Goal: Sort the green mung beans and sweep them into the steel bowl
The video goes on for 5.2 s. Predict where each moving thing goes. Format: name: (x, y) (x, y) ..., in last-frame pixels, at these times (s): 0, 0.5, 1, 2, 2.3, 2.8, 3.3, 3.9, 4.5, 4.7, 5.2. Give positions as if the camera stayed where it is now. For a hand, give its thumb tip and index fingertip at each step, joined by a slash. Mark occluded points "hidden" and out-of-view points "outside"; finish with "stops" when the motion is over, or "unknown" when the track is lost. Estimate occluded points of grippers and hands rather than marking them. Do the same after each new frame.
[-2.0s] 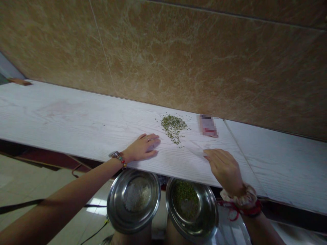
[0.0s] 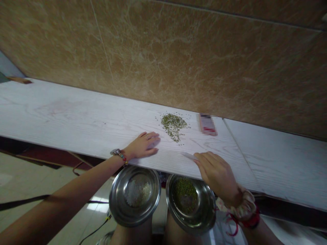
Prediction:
clear plastic scraper sheet: (191, 157) (198, 151) (183, 151) (193, 160) (181, 159) (159, 154) (155, 159) (194, 156) (200, 162) stops
left hand: (156, 150)/(159, 141) (148, 145)/(151, 139) (126, 141)/(129, 134) (126, 141)/(129, 134) (125, 141)/(129, 134) (125, 142)/(129, 137) (125, 142)/(129, 137) (135, 129)/(138, 126) (148, 126)/(150, 122) stops
right hand: (197, 159)/(194, 160) (204, 153)/(202, 156) (187, 152)/(185, 158) (195, 148)/(196, 152) (182, 146)/(183, 152) (159, 145)/(162, 150) (154, 148)/(156, 152) (203, 164)/(194, 163) (208, 118)/(209, 116) (206, 116)/(207, 113) (208, 126)/(206, 122)

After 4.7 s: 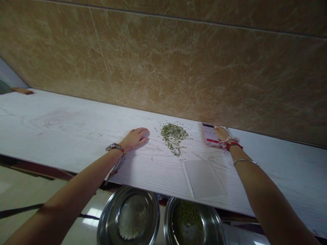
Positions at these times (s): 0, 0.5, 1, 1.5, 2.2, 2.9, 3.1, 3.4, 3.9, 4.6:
clear plastic scraper sheet: (204, 178) (204, 178) (200, 181) (204, 169) (194, 152) (197, 157) (195, 155) (196, 158) (194, 156) (190, 161)
left hand: (146, 138)/(148, 133) (146, 139)/(149, 134) (145, 140)/(148, 135) (146, 142)/(148, 136) (145, 143)/(149, 138) (144, 141)/(148, 136) (145, 145)/(149, 139) (148, 151)/(152, 142) stops
right hand: (208, 126)/(209, 123) (211, 138)/(209, 134) (206, 206)/(195, 181) (214, 176)/(202, 170) (205, 154)/(195, 152) (213, 162)/(201, 159) (210, 159)/(199, 155) (209, 162)/(197, 160) (207, 159)/(195, 158) (204, 167)/(191, 165)

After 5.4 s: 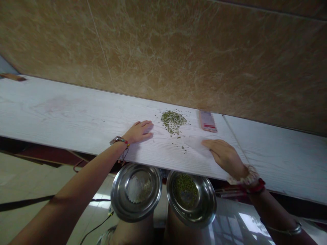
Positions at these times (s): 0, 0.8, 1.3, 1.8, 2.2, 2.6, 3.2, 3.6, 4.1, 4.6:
clear plastic scraper sheet: (197, 146) (199, 152) (199, 163) (202, 162) (199, 158) (196, 157) (194, 159) (198, 167) (201, 177) (200, 176)
left hand: (151, 134)/(152, 126) (151, 134)/(152, 126) (151, 134)/(152, 126) (152, 134)/(152, 126) (151, 134)/(153, 129) (150, 133)/(152, 129) (150, 135)/(153, 130) (153, 141)/(154, 132) (155, 151)/(159, 138) (155, 151)/(159, 139)
right hand: (210, 148)/(199, 146) (214, 158)/(202, 154) (217, 170)/(202, 165) (220, 170)/(204, 166) (214, 166)/(199, 159) (213, 164)/(197, 158) (212, 165)/(198, 162) (214, 171)/(200, 169) (220, 173)/(206, 175) (215, 182)/(203, 177)

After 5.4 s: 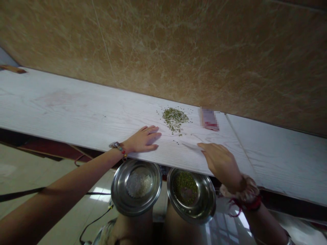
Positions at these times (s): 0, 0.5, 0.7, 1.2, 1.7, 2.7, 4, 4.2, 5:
clear plastic scraper sheet: (192, 147) (185, 147) (187, 151) (188, 154) (193, 162) (202, 141) (206, 172) (203, 152) (199, 138)
left hand: (157, 147)/(160, 136) (157, 145)/(159, 136) (156, 145)/(159, 136) (156, 145)/(159, 137) (156, 148)/(162, 142) (157, 146)/(160, 138) (159, 150)/(163, 144) (158, 145)/(160, 137) (155, 138)/(157, 133)
right hand: (205, 150)/(196, 147) (198, 146)/(187, 145) (200, 150)/(188, 149) (203, 156)/(192, 155) (210, 166)/(198, 166) (213, 140)/(205, 138) (227, 182)/(213, 178) (215, 156)/(206, 152) (208, 140)/(200, 135)

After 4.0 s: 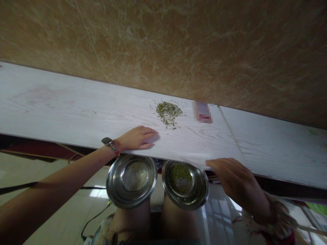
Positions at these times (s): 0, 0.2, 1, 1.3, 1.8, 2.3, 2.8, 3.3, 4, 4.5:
clear plastic scraper sheet: (198, 162) (195, 143) (192, 130) (191, 129) (188, 128) (191, 126) (190, 126) (191, 128) (191, 126) (193, 128)
left hand: (152, 144)/(157, 138) (151, 139)/(154, 132) (148, 133)/(151, 127) (149, 132)/(150, 127) (144, 125)/(144, 122) (144, 117)/(142, 118) (143, 121)/(144, 118) (145, 119)/(147, 114) stops
right hand: (216, 169)/(204, 167) (207, 146)/(198, 143) (201, 131)/(193, 127) (200, 130)/(193, 127) (199, 125)/(192, 124) (202, 126)/(193, 126) (201, 126)/(194, 126) (203, 127)/(195, 127) (202, 127)/(194, 127) (207, 128)/(198, 129)

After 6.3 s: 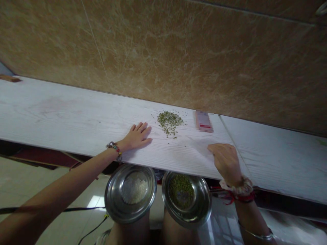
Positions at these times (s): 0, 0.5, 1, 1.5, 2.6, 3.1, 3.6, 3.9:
clear plastic scraper sheet: (201, 148) (195, 149) (197, 156) (207, 181) (195, 143) (191, 144) (188, 144) (187, 144)
left hand: (150, 139)/(150, 129) (151, 140)/(151, 130) (150, 140)/(150, 131) (151, 143)/(153, 135) stops
right hand: (214, 151)/(204, 150) (209, 153)/(199, 153) (212, 158)/(202, 158) (224, 181)/(211, 182) (205, 142)/(197, 141) (202, 142)/(193, 142) (199, 143)/(191, 143) (197, 140)/(191, 141)

